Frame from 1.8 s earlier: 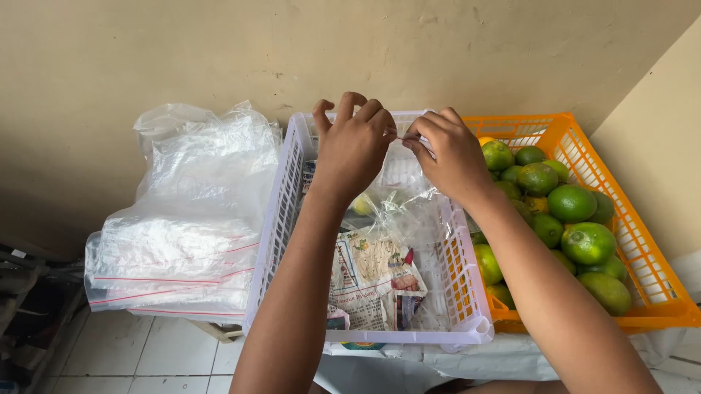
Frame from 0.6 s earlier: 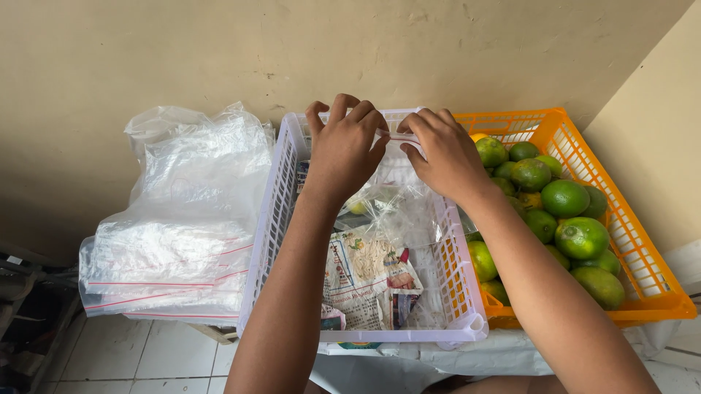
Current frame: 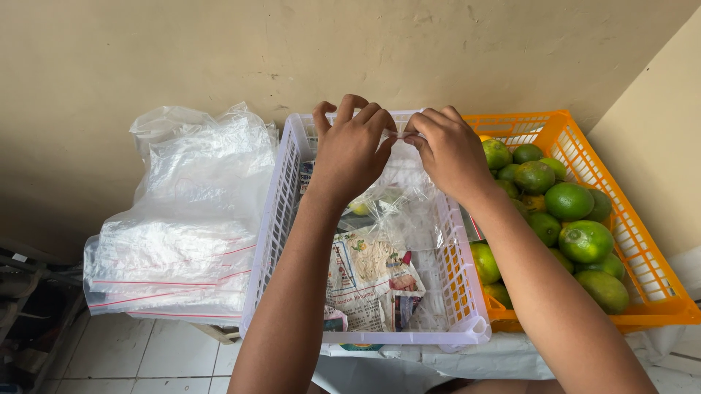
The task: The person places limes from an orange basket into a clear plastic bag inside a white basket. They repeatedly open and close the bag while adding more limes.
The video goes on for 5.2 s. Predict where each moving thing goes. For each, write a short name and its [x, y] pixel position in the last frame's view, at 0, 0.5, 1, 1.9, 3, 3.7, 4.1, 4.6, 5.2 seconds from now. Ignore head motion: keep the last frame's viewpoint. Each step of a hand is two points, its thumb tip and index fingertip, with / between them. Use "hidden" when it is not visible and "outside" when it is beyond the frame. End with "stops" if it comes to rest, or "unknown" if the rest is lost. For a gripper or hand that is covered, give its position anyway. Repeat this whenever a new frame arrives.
clear zip bag with three limes: [394, 192] [394, 189] [393, 189] [385, 168] [383, 162] [369, 138] [372, 141] [364, 139] [378, 143]
left hand: [387, 140]/[387, 135] [386, 137]/[388, 132] [387, 130]/[387, 130] [334, 103]/[337, 101] [333, 91]/[336, 105] [274, 79]/[283, 73] [274, 77]/[287, 72] [259, 79]/[243, 61] [316, 172]/[301, 175]
right hand: [409, 138]/[409, 139] [413, 136]/[414, 137] [414, 135]/[415, 137] [422, 133]/[423, 135] [418, 125]/[425, 107] [466, 83]/[461, 92] [488, 77]/[481, 82] [429, 124]/[436, 129] [437, 116]/[439, 118]

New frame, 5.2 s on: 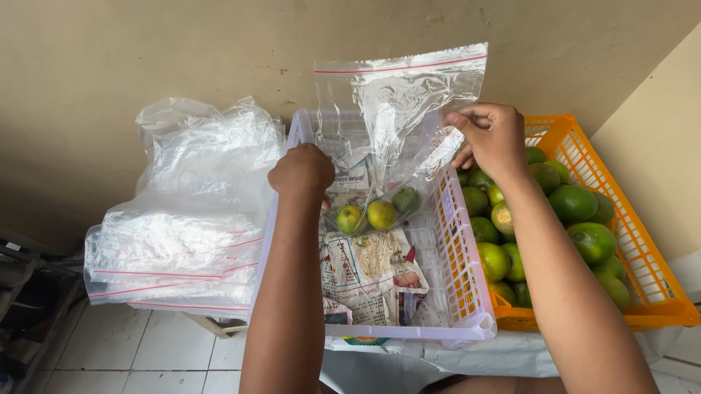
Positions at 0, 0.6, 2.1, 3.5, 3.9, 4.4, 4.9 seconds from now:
clear zip bag with three limes: [389, 142] [387, 110] [389, 132] [369, 99] [373, 95] [373, 94] [380, 101]
left hand: [325, 170]/[310, 172] [304, 134]/[301, 137] [378, 177]/[386, 163] [355, 186]/[346, 185] [363, 175]/[352, 173] [362, 174]/[355, 173] [386, 196]/[379, 182]
right hand: [450, 117]/[451, 119] [461, 108]/[450, 104] [418, 156]/[416, 127] [415, 204]/[407, 186] [413, 204]/[398, 187] [410, 201]/[402, 183] [404, 205]/[401, 189]

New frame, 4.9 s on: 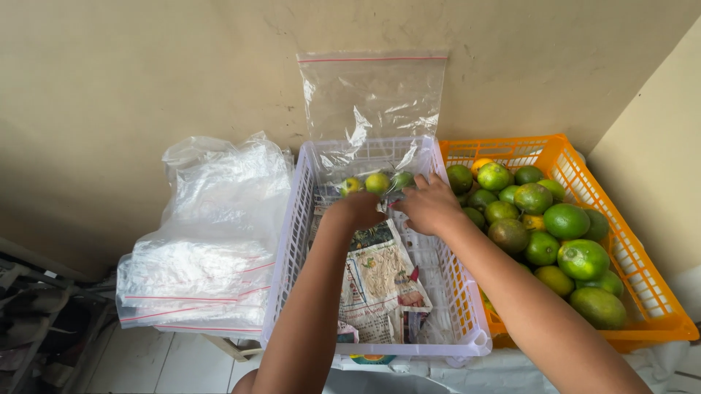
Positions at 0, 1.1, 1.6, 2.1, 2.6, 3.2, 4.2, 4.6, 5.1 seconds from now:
empty clear zip bag: hidden hidden [215, 259] [210, 272] [258, 269] [239, 232] [379, 233] [386, 263] [384, 258]
left hand: [386, 217]/[380, 204] [228, 313]/[228, 294] [236, 317]/[241, 313] [255, 286]/[267, 277] [396, 206]/[408, 211] [266, 276]/[276, 243] [440, 301]/[441, 263] [243, 264]/[211, 250] [278, 270]/[277, 248]
right hand: [404, 224]/[402, 210] [400, 225]/[392, 206] [397, 224]/[390, 203] [396, 223]/[389, 205] [407, 204]/[387, 182] [397, 205]/[388, 193] [408, 177]/[394, 182] [403, 213]/[408, 220] [404, 214]/[408, 220]

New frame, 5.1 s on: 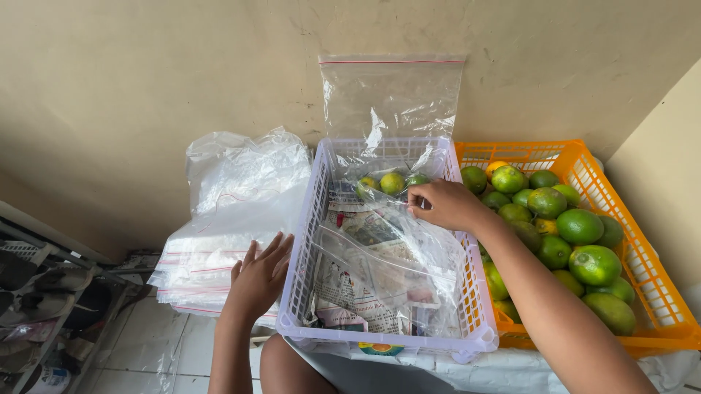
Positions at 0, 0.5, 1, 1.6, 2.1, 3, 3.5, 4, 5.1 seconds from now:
left hand: [292, 258]/[292, 237] [250, 219]/[254, 180] [269, 210]/[269, 210] [281, 252]/[287, 233] [279, 249]/[290, 244] [269, 241]/[278, 225] [296, 207]/[294, 212] [279, 205]/[289, 189] [308, 286]/[321, 255]

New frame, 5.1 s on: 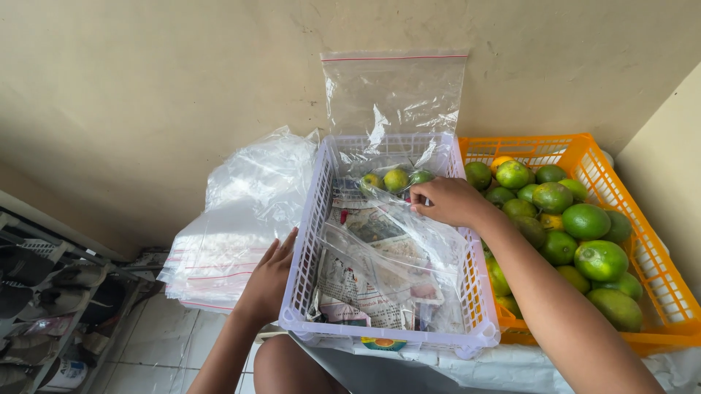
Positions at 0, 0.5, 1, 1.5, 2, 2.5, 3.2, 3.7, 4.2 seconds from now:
empty clear zip bag: [396, 246] [397, 246] [396, 244] [395, 245] [394, 242] [396, 244] [395, 243] [405, 229] [458, 181]
left hand: [311, 280]/[324, 250] [284, 247]/[282, 212] [284, 258]/[293, 245] [259, 232]/[282, 214] [295, 223]/[300, 215] [275, 196]/[286, 182] [277, 192]/[284, 184] [361, 197]/[385, 167] [424, 256]/[439, 159]
right hand: [418, 209]/[423, 214] [418, 208]/[423, 213] [418, 208]/[421, 214] [417, 208]/[420, 212] [416, 205]/[420, 208] [417, 206]/[420, 207] [415, 205]/[418, 209] [420, 182]/[415, 183] [501, 122]/[494, 123]

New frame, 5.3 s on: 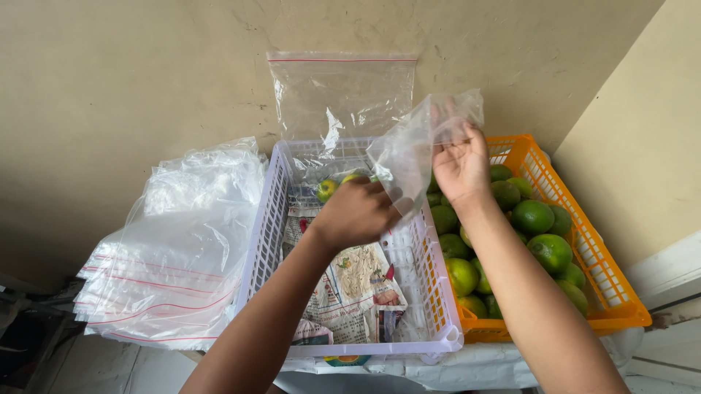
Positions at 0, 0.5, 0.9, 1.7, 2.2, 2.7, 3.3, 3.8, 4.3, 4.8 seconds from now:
empty clear zip bag: [422, 148] [355, 156] [354, 157] [348, 158] [354, 157] [369, 140] [378, 133] [370, 151] [373, 152] [382, 131]
left hand: [400, 209]/[395, 210] [354, 171]/[344, 141] [355, 188]/[359, 152] [357, 182]/[350, 140] [340, 150]/[325, 143] [335, 155]/[351, 154] [345, 150]/[342, 160] [309, 168]/[323, 154] [314, 173]/[330, 157] [318, 183]/[321, 168]
right hand: [468, 116]/[465, 116] [354, 203]/[361, 171] [367, 185]/[373, 174] [383, 179]/[381, 162] [399, 162]/[395, 177] [413, 153]/[419, 113] [389, 155]/[438, 118] [413, 183]/[395, 149] [418, 169]/[405, 170] [411, 173]/[409, 163]

